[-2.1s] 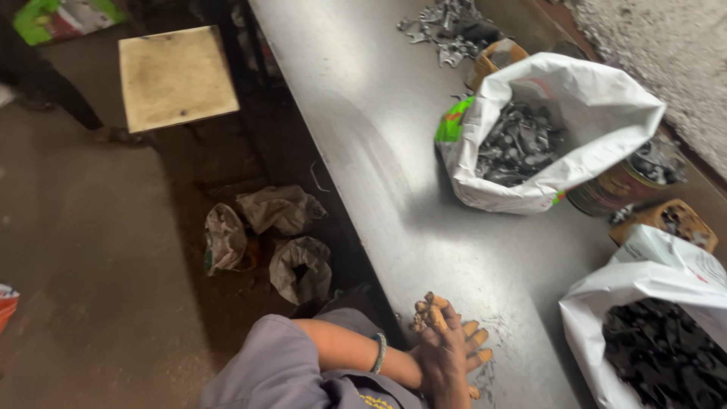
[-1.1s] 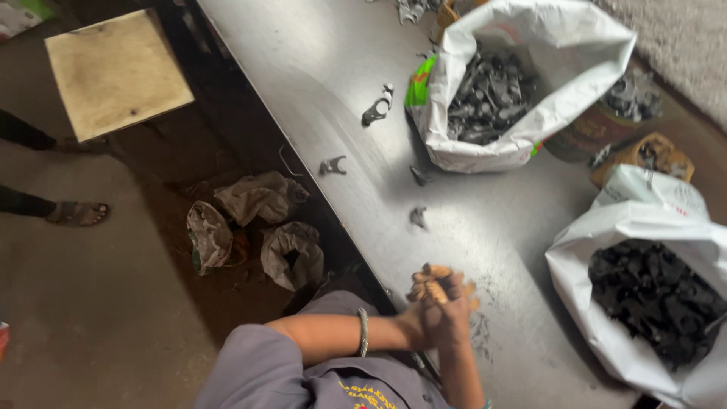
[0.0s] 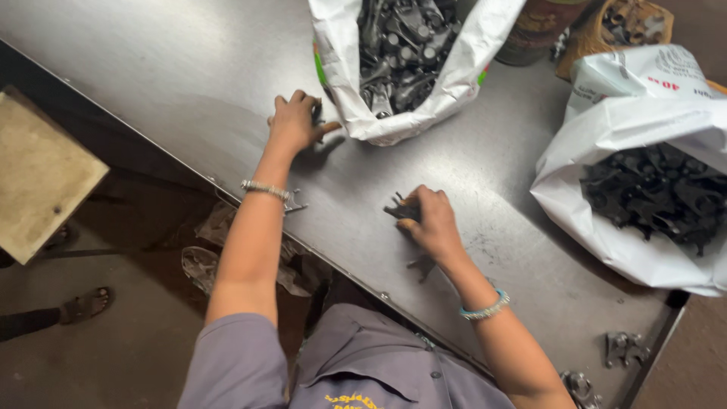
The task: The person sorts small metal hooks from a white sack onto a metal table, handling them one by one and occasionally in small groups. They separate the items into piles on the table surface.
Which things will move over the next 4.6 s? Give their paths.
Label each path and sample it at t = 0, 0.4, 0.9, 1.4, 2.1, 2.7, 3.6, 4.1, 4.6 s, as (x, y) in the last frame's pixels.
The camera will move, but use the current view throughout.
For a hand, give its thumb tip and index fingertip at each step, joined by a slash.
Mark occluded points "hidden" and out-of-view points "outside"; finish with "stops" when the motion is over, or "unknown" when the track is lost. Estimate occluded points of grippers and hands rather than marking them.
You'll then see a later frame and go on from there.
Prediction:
forked metal hook: (402, 209) (502, 288) (540, 313) (617, 336) hidden hidden hidden hidden hidden
forked metal hook: (423, 267) (423, 267) (423, 267) (423, 267) (423, 267) (512, 326) (504, 312) (555, 313) hidden
forked metal hook: (317, 127) (413, 242) (549, 316) (549, 316) (549, 316) (549, 316) (549, 316) (549, 316) (548, 308)
forked metal hook: (316, 110) (407, 227) (547, 302) stops
forked metal hook: (293, 203) (293, 203) (293, 203) (349, 226) (485, 266) (519, 270) (585, 296) stops
left hand: (339, 123)/(322, 96) (400, 232)/(395, 203) (443, 255)/(429, 222) (369, 252)/(343, 207) (461, 294)/(467, 247) (483, 297)/(493, 261) (503, 301)/(504, 297) (485, 283)/(487, 268) (492, 275)/(492, 263)
right hand: (398, 220)/(408, 199) (500, 299)/(511, 282) (567, 322)/(546, 311) (629, 351)/(635, 347) (615, 349)/(638, 343) (516, 340)/(529, 320) (532, 327)/(525, 313) (584, 308)/(578, 297) (513, 307)/(525, 294)

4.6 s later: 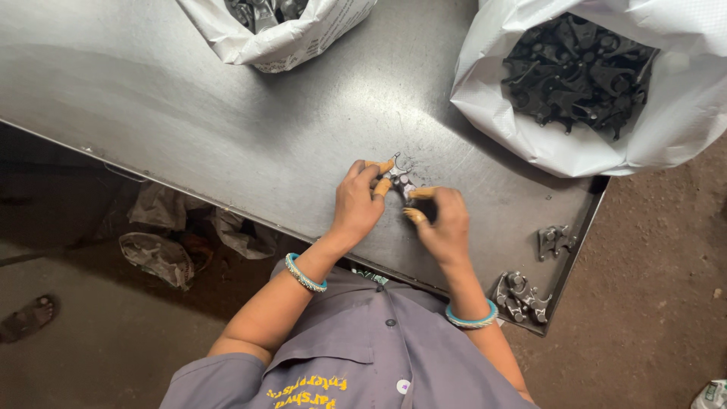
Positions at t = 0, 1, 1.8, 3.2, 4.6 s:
forked metal hook: (406, 186) hidden (422, 190) (422, 202) hidden
forked metal hook: (396, 169) (396, 169) (396, 169) (396, 169) (450, 192)
left hand: (385, 184)/(383, 171) (413, 202)/(414, 187) (389, 184)/(394, 156) (407, 194)/(408, 174) (425, 199)/(426, 190)
right hand: (412, 212)/(421, 195) (443, 216)/(439, 205) (420, 200)/(431, 177) (436, 213)/(433, 207) (470, 196)/(447, 188)

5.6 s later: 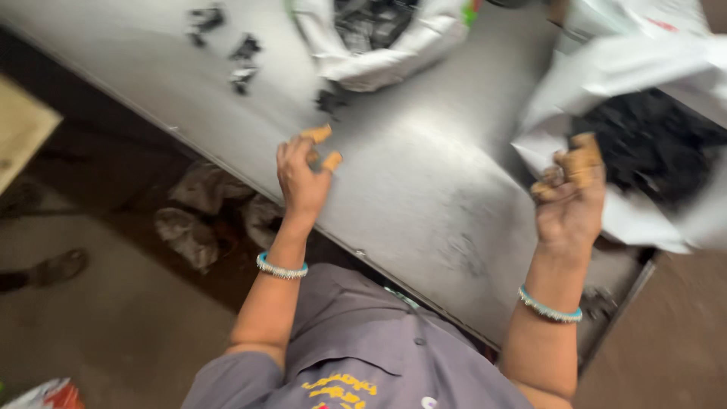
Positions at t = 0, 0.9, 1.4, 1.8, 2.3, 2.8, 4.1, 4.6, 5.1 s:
forked metal hook: (331, 101) (352, 145) (462, 250) (487, 238) (479, 226) hidden hidden hidden hidden
forked metal hook: (242, 77) (267, 74) (340, 159) (401, 230) (401, 230) (431, 227) (488, 229) (527, 249) (592, 264)
forked metal hook: (245, 50) (248, 55) (414, 213) (513, 238) (513, 238) (513, 238) (513, 238) (513, 238) (526, 241)
forked metal hook: (206, 23) (248, 47) (410, 204) (475, 213) (475, 213) (475, 213) (475, 213) (481, 202) (468, 204)
left hand: (335, 160)/(320, 137) (260, 96)/(272, 37) (402, 217)/(416, 181) (472, 245)/(473, 227) (467, 218)/(467, 219) (420, 225)/(418, 185) (470, 228)/(475, 211) (455, 218)/(457, 194) (438, 222)/(450, 188)
right hand: (577, 168)/(578, 143) (352, 153)/(342, 138) (483, 257)/(486, 229) (506, 250)/(509, 222) (501, 231)/(489, 228) (561, 196)/(569, 185) (499, 233)/(493, 215) (538, 245)/(551, 237) (445, 236)/(483, 220)

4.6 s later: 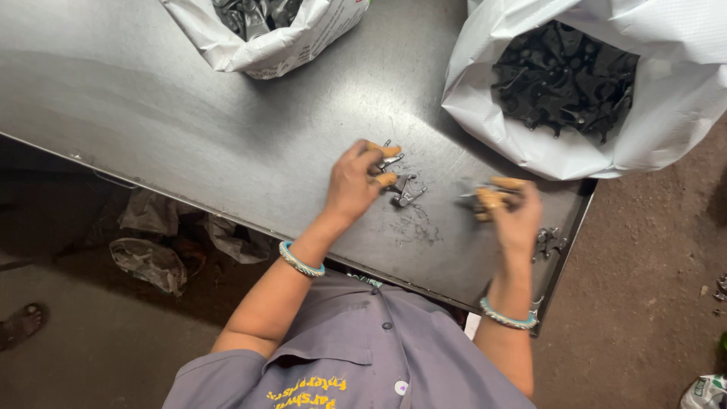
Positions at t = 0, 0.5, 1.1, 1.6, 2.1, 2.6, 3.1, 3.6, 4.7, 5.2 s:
forked metal hook: (475, 199) (537, 199) stops
forked metal hook: (406, 191) (400, 192) (434, 196) (424, 198) (392, 195) (408, 209) (419, 205) hidden hidden hidden
forked metal hook: (386, 159) (384, 164) (405, 174) (410, 166) (410, 166) (410, 166) (410, 166) (410, 166) (436, 184) (428, 189)
left hand: (395, 182)/(392, 157) (380, 190)/(384, 152) (407, 199)/(402, 169) (411, 192)/(413, 182) (374, 177)/(380, 155) (395, 184)/(403, 166) (412, 194)/(416, 189) (369, 159)/(363, 142) (424, 184)/(427, 167) (413, 173)/(416, 170)
right hand: (484, 193)/(496, 182) (388, 203)/(422, 179) (460, 192)/(449, 183) (447, 191)/(433, 194) (406, 206)/(411, 182) (438, 211)/(450, 189) (452, 203)/(447, 190) (521, 149)/(512, 143) (460, 186)/(450, 170) (464, 179)/(441, 180)

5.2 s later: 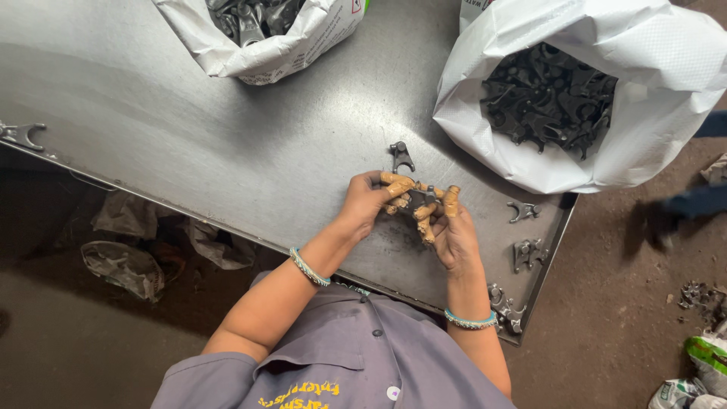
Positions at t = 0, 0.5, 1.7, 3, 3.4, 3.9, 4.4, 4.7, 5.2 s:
forked metal hook: (401, 157) (401, 157) (414, 198) (516, 210) stops
forked metal hook: (22, 135) (22, 135) (22, 135) hidden outside (52, 71) (108, 30) (180, 95) (372, 186)
forked metal hook: hidden hidden (5, 113) hidden outside (23, 50) (81, 9) (171, 75) (376, 168)
forked metal hook: hidden hidden (117, 2) (117, 2) (117, 2) (117, 2) outside (187, 61) (374, 156)
forked metal hook: hidden hidden (227, 97) (227, 97) (227, 97) (183, 46) (286, 128) (403, 164) (427, 198)
forked metal hook: hidden hidden hidden hidden hidden hidden hidden (389, 183) (415, 204)
left hand: (403, 184)/(405, 181) (385, 179)/(381, 172) (395, 199)/(396, 195) unknown
right hand: (452, 192)/(429, 192) (509, 149)/(501, 133) (430, 207)/(427, 191) (522, 222)/(529, 205) (315, 161)/(308, 143) (96, 57)/outside (259, 154)/(231, 127) (384, 184)/(381, 163) (437, 205)/(443, 182)

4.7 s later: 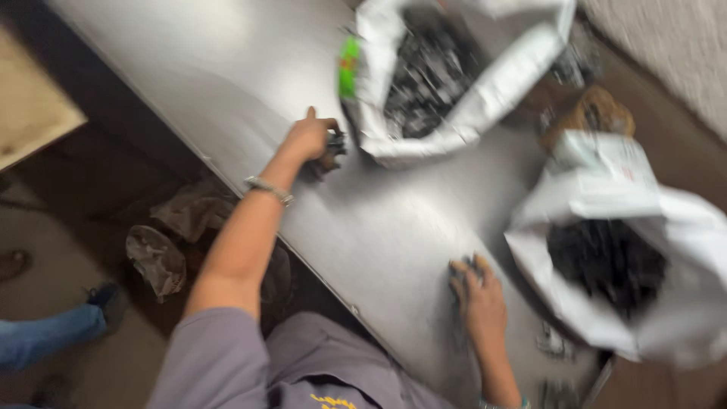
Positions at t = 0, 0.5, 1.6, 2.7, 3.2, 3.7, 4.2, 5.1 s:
forked metal hook: (327, 160) (439, 281) (469, 297) (469, 297) (469, 298) (477, 299) (477, 299) (465, 318)
forked metal hook: (334, 148) (450, 267) (480, 282) stops
forked metal hook: (335, 137) (444, 255) (477, 265) stops
forked metal hook: (463, 270) (475, 308) (477, 347) (464, 329) hidden hidden hidden hidden
forked metal hook: (457, 284) (471, 311) (471, 311) (471, 311) (471, 311) (488, 330) (486, 332) hidden
left hand: (329, 169)/(340, 130) (438, 280)/(452, 250) (475, 337)/(478, 325) (471, 315)/(474, 316) (458, 290)/(461, 274) (456, 310)/(464, 299) (470, 317)/(473, 315) (461, 283)/(480, 263)
right hand: (455, 283)/(458, 265) (493, 319)/(505, 301) (488, 355)/(531, 357) (491, 336)/(483, 332) (495, 306)/(510, 297) (504, 343)/(511, 326) (498, 344)/(499, 327) (466, 333)/(468, 324)

